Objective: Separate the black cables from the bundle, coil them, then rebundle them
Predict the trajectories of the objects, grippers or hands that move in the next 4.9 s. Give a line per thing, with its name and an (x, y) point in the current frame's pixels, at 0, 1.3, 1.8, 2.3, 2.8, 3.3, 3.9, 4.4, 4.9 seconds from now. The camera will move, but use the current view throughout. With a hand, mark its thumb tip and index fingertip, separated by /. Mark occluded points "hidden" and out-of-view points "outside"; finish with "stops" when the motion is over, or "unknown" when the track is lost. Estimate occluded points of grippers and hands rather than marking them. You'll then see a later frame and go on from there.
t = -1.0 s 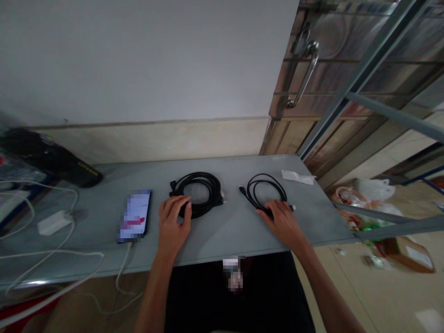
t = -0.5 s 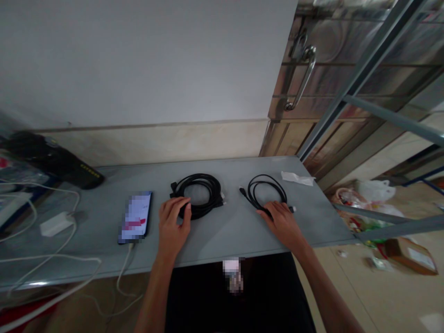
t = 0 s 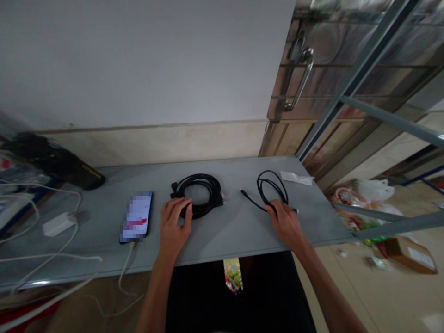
single black cable: (271, 192) (260, 200) (259, 226) (275, 246) (274, 240) (262, 248) (239, 222) (205, 195) hidden
left hand: (191, 207)/(193, 201) (167, 212)/(178, 202) (103, 220)/(113, 206) (168, 223)/(179, 206) (241, 228)/(241, 216) (244, 224)/(244, 217) (237, 216)/(227, 200) (193, 196)/(185, 184) (181, 197)/(176, 190)
right hand: (267, 207)/(268, 210) (370, 214)/(359, 223) unknown

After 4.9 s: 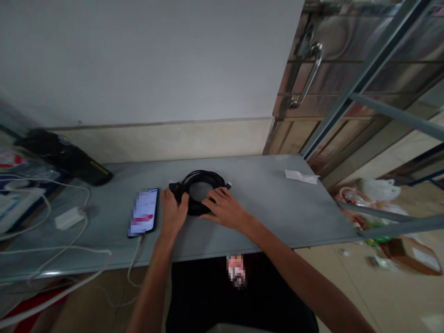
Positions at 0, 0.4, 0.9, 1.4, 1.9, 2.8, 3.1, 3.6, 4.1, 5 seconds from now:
coiled black cable bundle: (201, 191) (202, 191) (248, 192) (264, 191) (264, 191) (264, 191) (264, 191) (264, 191) (262, 190) (268, 183)
left hand: (185, 194)/(181, 187) (184, 192)/(177, 184) (183, 191)/(178, 185) (193, 209)/(190, 202) (197, 219)/(196, 213) stops
right hand: (198, 220)/(203, 204) (197, 220)/(206, 203) (249, 218)/(254, 207) (296, 207)/(300, 200) (296, 207)/(299, 205) (297, 206)/(297, 206) (297, 207)/(297, 206) (297, 207)/(297, 206) (264, 203)/(272, 186) (258, 185)/(266, 185)

